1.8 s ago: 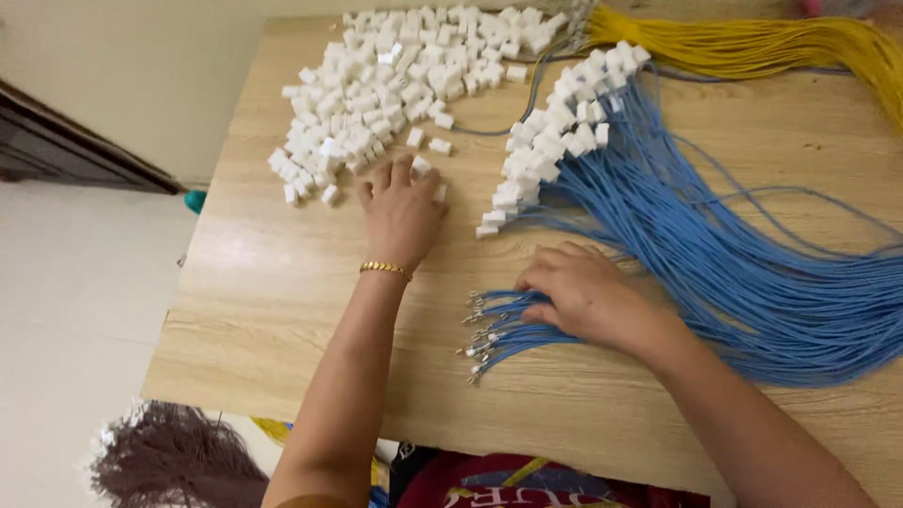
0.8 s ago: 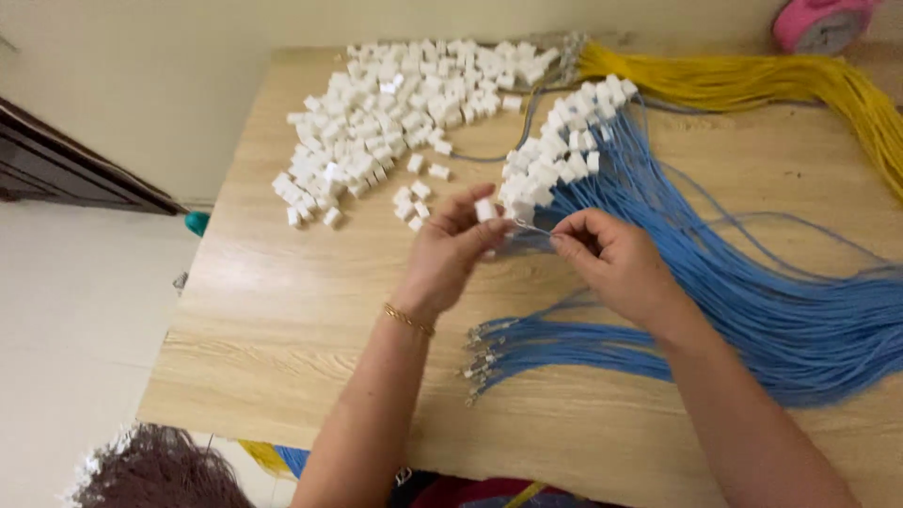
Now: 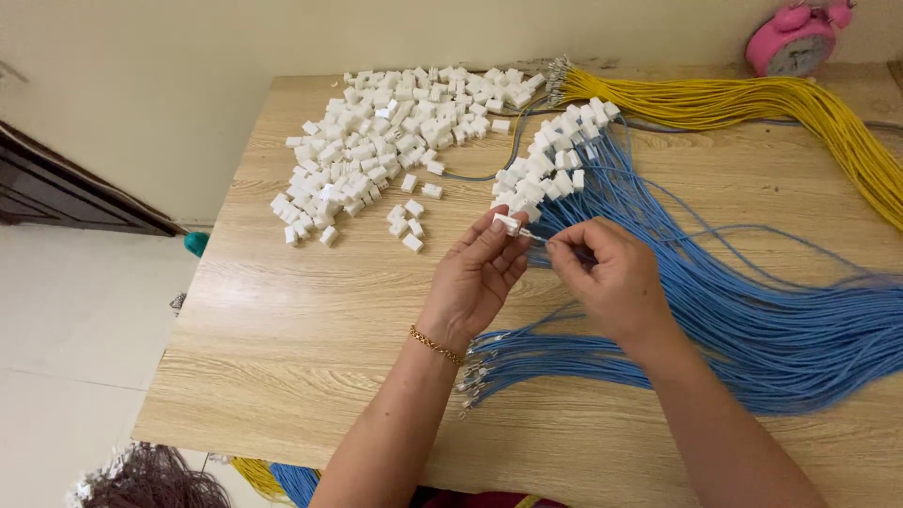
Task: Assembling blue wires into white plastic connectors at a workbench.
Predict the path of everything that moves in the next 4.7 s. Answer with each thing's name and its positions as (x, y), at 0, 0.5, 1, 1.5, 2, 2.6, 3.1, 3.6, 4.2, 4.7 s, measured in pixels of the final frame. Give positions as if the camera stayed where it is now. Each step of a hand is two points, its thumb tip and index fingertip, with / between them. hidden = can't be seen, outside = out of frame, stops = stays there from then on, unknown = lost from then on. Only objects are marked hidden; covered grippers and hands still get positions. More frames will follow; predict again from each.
white plastic connector: (506, 223) (512, 225) (515, 227) (526, 237) (517, 253) (507, 269) stops
blue wire with metal terminal: (547, 241) (553, 241) (554, 243) (553, 253) (529, 250) (534, 281) hidden hidden hidden hidden
blue wire with metal terminal: hidden hidden hidden hidden hidden hidden (537, 289) (554, 247) (536, 249) (550, 245)
left hand: (495, 225)/(504, 208) (500, 224)/(510, 213) (503, 227)/(513, 216) (521, 235)/(525, 221) (520, 224)/(499, 190) (487, 276)/(501, 232) (451, 302)/(477, 273) (411, 332)/(449, 313) (429, 247)/(408, 231) (422, 229)/(422, 233)
right hand: (553, 250)/(557, 247) (553, 251)/(561, 249) (552, 251)/(565, 249) (548, 256)/(562, 253) (538, 270)/(537, 253) (556, 320)/(560, 314) (562, 298)/(567, 286) (555, 263)/(552, 248) (536, 256)/(537, 253) (550, 254)/(548, 251)

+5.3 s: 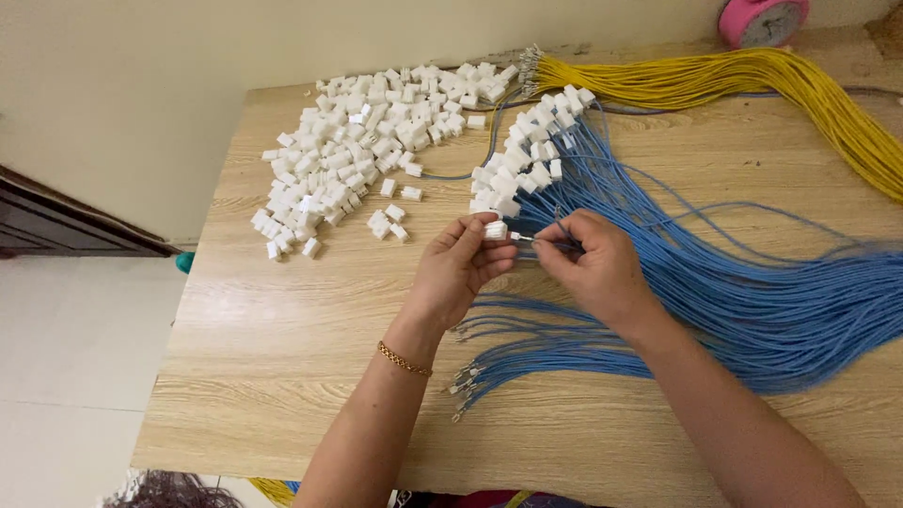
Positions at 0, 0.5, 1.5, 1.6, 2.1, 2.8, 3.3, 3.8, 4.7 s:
white plastic connector: (495, 230) (500, 231) (520, 240) (521, 240) hidden hidden hidden hidden hidden
white plastic connector: (399, 231) (399, 231) (399, 231) (399, 231) (430, 227) (482, 221) (499, 228) (498, 227) (509, 234)
blue wire with metal terminal: hidden hidden hidden hidden (559, 216) (528, 247) (537, 242) stops
left hand: (474, 221)/(494, 219) (479, 222)/(499, 221) (505, 230)/(520, 228) (504, 230)/(517, 227) (414, 222)/(396, 225) (470, 217)/(481, 204) (483, 225)/(496, 217) (480, 222)/(492, 222) (498, 228)/(507, 223)
right hand: (539, 247)/(545, 243) (537, 247)/(547, 248) (535, 251)/(546, 254) (530, 251)/(542, 252) (555, 226)/(556, 215) (531, 258)/(538, 252) (538, 252)/(550, 251) stops

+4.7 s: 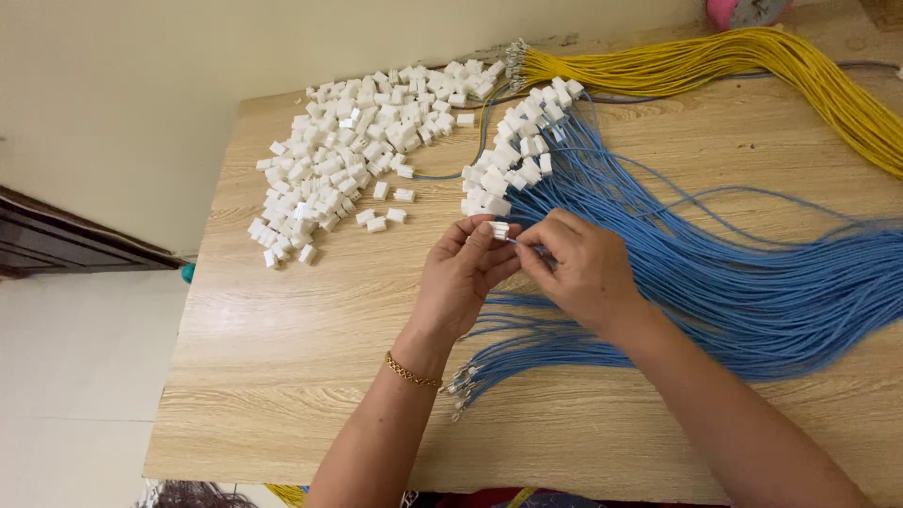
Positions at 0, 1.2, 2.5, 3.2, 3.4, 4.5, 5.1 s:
white plastic connector: (397, 214) hidden (461, 248) (454, 241) (460, 241) (483, 245) hidden
left hand: (482, 224)/(491, 219) (390, 219)/(391, 208) (456, 243)/(466, 233) (446, 239)/(459, 224) (450, 239)/(459, 223) (476, 237)/(483, 227) (386, 218)/(371, 212)
right hand: (519, 248)/(531, 245) (487, 331)/(490, 307) (497, 252)/(502, 251) (500, 249)/(510, 243) (502, 250)/(513, 248) (498, 256)/(510, 250) (529, 209)/(529, 207)

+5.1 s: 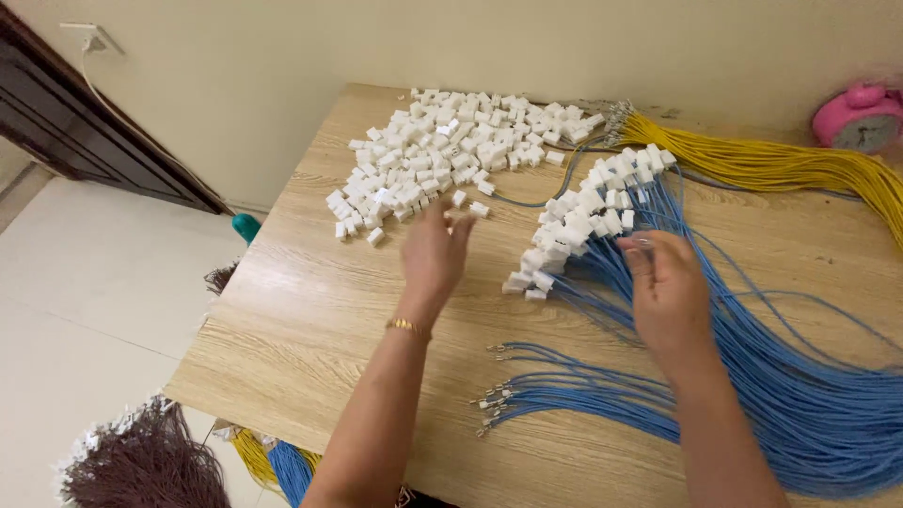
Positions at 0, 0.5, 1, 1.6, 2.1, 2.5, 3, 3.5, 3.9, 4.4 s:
white plastic connector: (444, 226) (442, 226) (553, 241) (567, 246) (570, 252) (582, 261) hidden hidden hidden hidden
white plastic connector: (478, 209) (478, 209) (478, 209) (478, 209) (478, 209) (478, 209) (503, 217) (530, 227) (554, 236) (569, 244)
blue wire with metal terminal: (635, 244) (591, 270) (586, 263) (598, 263) (599, 273) (601, 276) hidden hidden hidden hidden
blue wire with metal terminal: hidden hidden hidden hidden hidden hidden (647, 244) (608, 264) (590, 264) (595, 265)
left hand: (474, 216)/(460, 207) (446, 233)/(433, 225) (541, 235)/(546, 224) (547, 232)/(562, 239) (554, 237)/(560, 243) (570, 246)/(568, 249) (495, 199)/(495, 182) (485, 218)/(481, 211) (542, 234)/(553, 217) (549, 234)/(559, 231)
right hand: (626, 247)/(622, 245) (585, 280)/(588, 276) (590, 275)/(588, 271) (600, 274)/(612, 274) (598, 281)/(608, 276) (593, 280)/(602, 271) (638, 249)/(634, 240) (599, 273)/(605, 271) (594, 275)/(596, 271) (598, 274)/(603, 275)

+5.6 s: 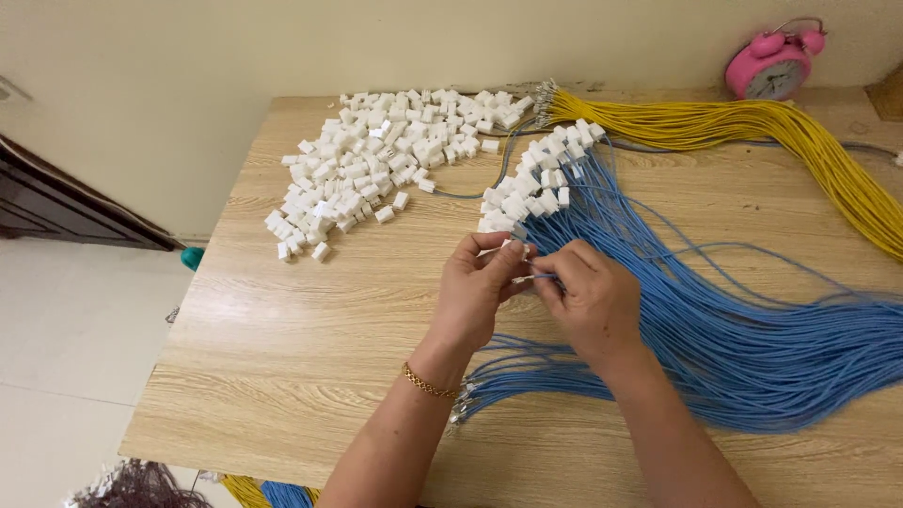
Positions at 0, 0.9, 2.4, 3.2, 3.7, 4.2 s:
white plastic connector: (384, 214) hidden (508, 260) (511, 260) (512, 262) (515, 251)
left hand: (512, 244)/(508, 238) (389, 229)/(380, 215) (506, 263)/(514, 249) (509, 261)/(516, 250) (510, 262)/(516, 252) (512, 249)/(516, 237)
right hand: (535, 276)/(542, 269) (542, 260)/(557, 248) (531, 276)/(538, 272) (529, 274)/(535, 271) (532, 274)/(539, 273) (535, 265)/(544, 250)

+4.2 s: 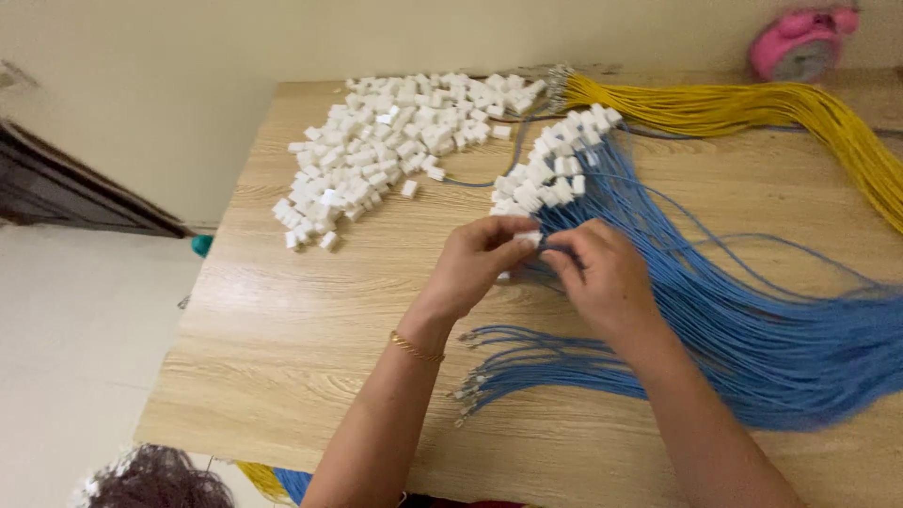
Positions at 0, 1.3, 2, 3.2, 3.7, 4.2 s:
white plastic connector: (411, 188) (473, 254) (496, 254) (503, 260) stops
blue wire with metal terminal: hidden (520, 275) (534, 261) (529, 269) stops
left hand: (523, 238)/(527, 226) (473, 258)/(475, 238) (482, 257)/(493, 243) (491, 262)/(501, 249) stops
right hand: (547, 254)/(557, 239) (527, 285)/(527, 278) (538, 269)/(543, 267) (534, 279)/(542, 273) stops

